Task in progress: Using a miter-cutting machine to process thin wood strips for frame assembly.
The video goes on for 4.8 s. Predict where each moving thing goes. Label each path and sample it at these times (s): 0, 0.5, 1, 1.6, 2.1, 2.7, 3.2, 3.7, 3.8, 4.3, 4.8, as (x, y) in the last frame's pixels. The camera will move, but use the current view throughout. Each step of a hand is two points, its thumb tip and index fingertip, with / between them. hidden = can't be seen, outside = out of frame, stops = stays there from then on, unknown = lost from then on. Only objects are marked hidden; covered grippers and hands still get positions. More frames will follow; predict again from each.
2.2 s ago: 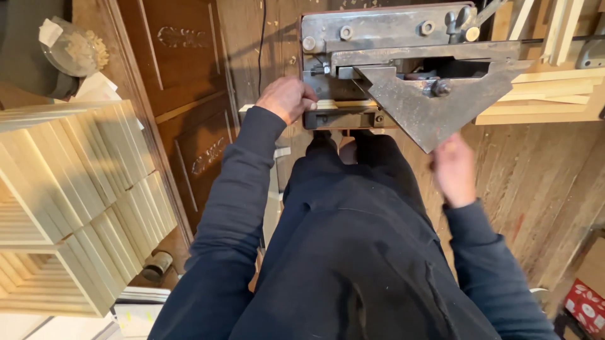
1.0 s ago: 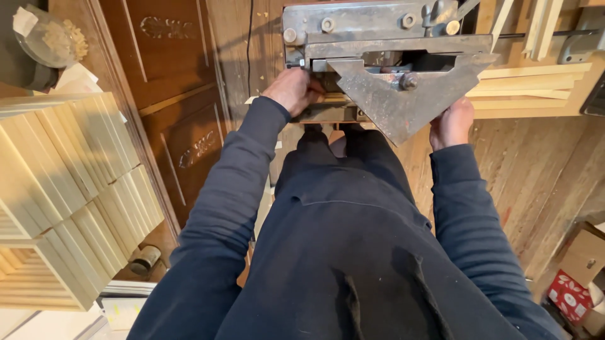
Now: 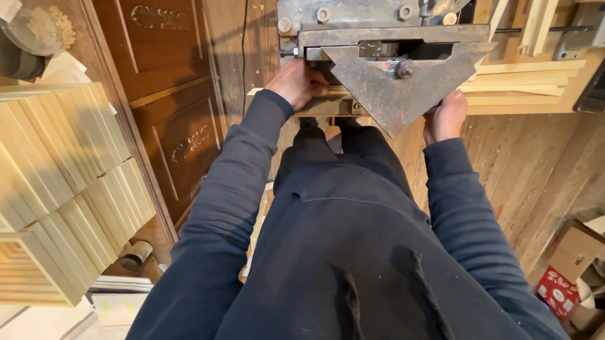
long thin wood strip: (338, 91) (339, 90) (334, 97) (327, 97) (327, 94) (325, 95) (327, 89) (341, 88) (341, 88) (337, 86) (334, 88)
right hand: (453, 80)/(440, 82) (456, 78)/(441, 75) (458, 80)/(438, 90) (453, 81)/(438, 82) (452, 82)/(437, 85) (454, 82)/(441, 81) (473, 106)/(469, 102) (404, 103)/(404, 86) (400, 97)/(402, 81) (400, 94)/(403, 80) (402, 93)/(403, 78)

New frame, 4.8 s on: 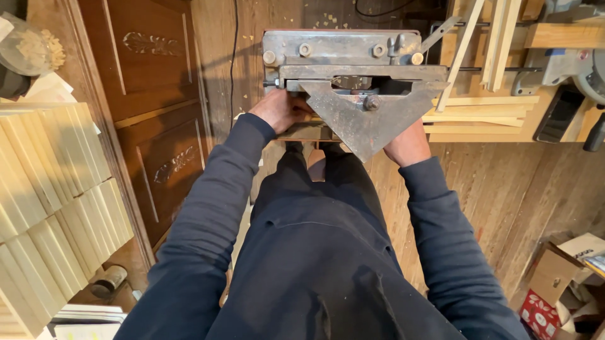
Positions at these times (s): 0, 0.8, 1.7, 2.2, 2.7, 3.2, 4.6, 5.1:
right hand: (379, 125)/(379, 112) (378, 127)/(376, 113) (375, 128)/(377, 111) (375, 126)/(377, 109) (365, 129)/(371, 112) (377, 131)/(381, 118) (378, 123)/(376, 106) (378, 123)/(376, 106)

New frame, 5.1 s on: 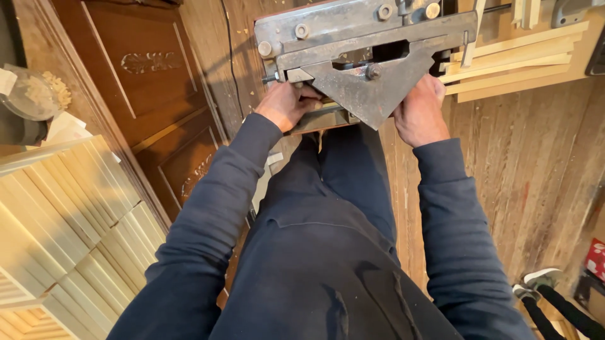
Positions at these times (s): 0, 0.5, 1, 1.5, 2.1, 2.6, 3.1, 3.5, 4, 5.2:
long thin wood strip: (329, 105) (328, 103) (453, 78) (453, 77) (450, 78) (452, 78) (451, 78) (451, 79) (450, 77) (334, 106)
left hand: (317, 105)/(316, 97) (317, 104)/(316, 98) (311, 106)/(306, 99) (290, 112)/(306, 106) (302, 113)/(305, 105) (312, 107)/(306, 84) (309, 106)/(302, 104) (312, 105)/(316, 98) (312, 105)/(310, 91) (319, 106)/(316, 98)

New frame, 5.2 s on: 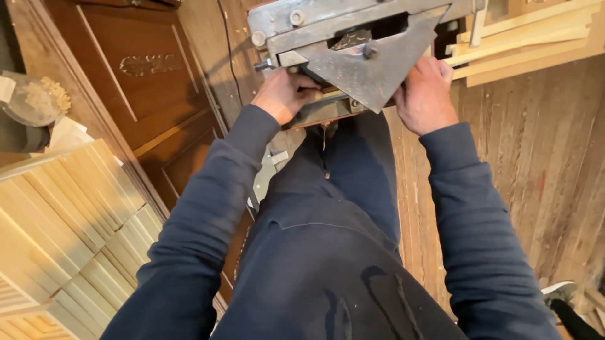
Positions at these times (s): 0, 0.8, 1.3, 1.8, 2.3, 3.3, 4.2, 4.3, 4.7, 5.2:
small wood offcut: hidden hidden hidden hidden hidden hidden (360, 155) (349, 140) (368, 112) (363, 113)
right hand: (395, 86)/(391, 69) (386, 89)/(384, 68) (391, 83)/(387, 61) (393, 96)/(381, 76) (385, 98)/(381, 79) (429, 71)/(421, 62) (344, 136)/(356, 128) (337, 125)/(350, 122) (356, 115)/(348, 109) (347, 110)/(348, 114)

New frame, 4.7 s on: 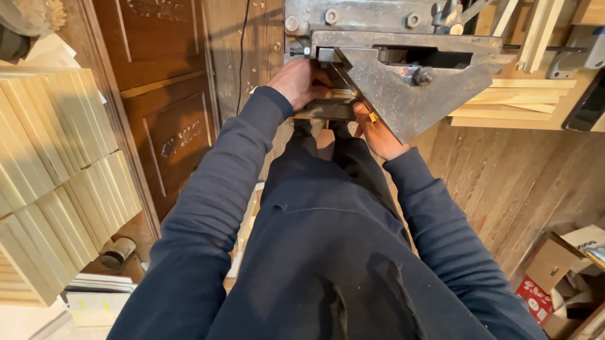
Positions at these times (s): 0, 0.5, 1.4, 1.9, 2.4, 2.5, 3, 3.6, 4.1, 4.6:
long thin wood strip: (344, 93) (344, 94) (324, 97) (313, 98) (311, 100) (312, 99) (315, 97) (318, 99) (330, 99) (344, 99)
small wood offcut: (372, 117) (369, 117) (325, 131) (326, 129) (325, 129) (326, 129) (326, 129) (329, 132) (325, 134) (311, 147)
left hand: (328, 93)/(326, 84) (326, 93)/(324, 82) (309, 93)/(301, 84) (245, 100)/(237, 79) (257, 97)/(248, 88) (257, 96)/(250, 88) (258, 92)/(253, 87) (228, 87)/(220, 79) (319, 91)/(324, 86) (314, 95)/(318, 91)
right hand: (361, 117)/(355, 109) (355, 109)/(354, 114) (316, 119)/(325, 117) (313, 123)/(323, 120) (310, 125)/(322, 125) (311, 125)/(323, 124) (312, 126)/(323, 125) (317, 125)/(328, 127) (316, 126)/(329, 128) (306, 132)/(320, 125)

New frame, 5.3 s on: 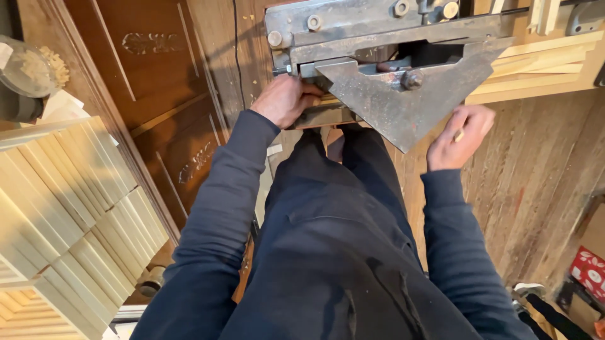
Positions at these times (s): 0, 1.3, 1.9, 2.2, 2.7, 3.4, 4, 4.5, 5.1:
long thin wood strip: (330, 99) (335, 99) (343, 101) (344, 102) (345, 102) (342, 102) (343, 100) (313, 104) (294, 112)
small wood offcut: (458, 136) hidden (470, 76) (471, 79) (468, 80) (468, 80) (467, 77) hidden hidden
left hand: (314, 98)/(318, 93) (318, 99)/(318, 93) (316, 102)/(317, 95) (317, 102)/(319, 96) (318, 103)/(320, 97) (320, 102)/(321, 95) (319, 104)/(320, 99) (291, 108)/(294, 102) (286, 122)/(281, 110)
right hand: (458, 111)/(454, 115) (462, 69)/(471, 59) (470, 58)/(462, 63) (474, 58)/(462, 66) (473, 58)/(454, 75) (470, 59)/(456, 70) (471, 61)/(454, 77) (463, 59)/(462, 54) (474, 66)/(467, 65)

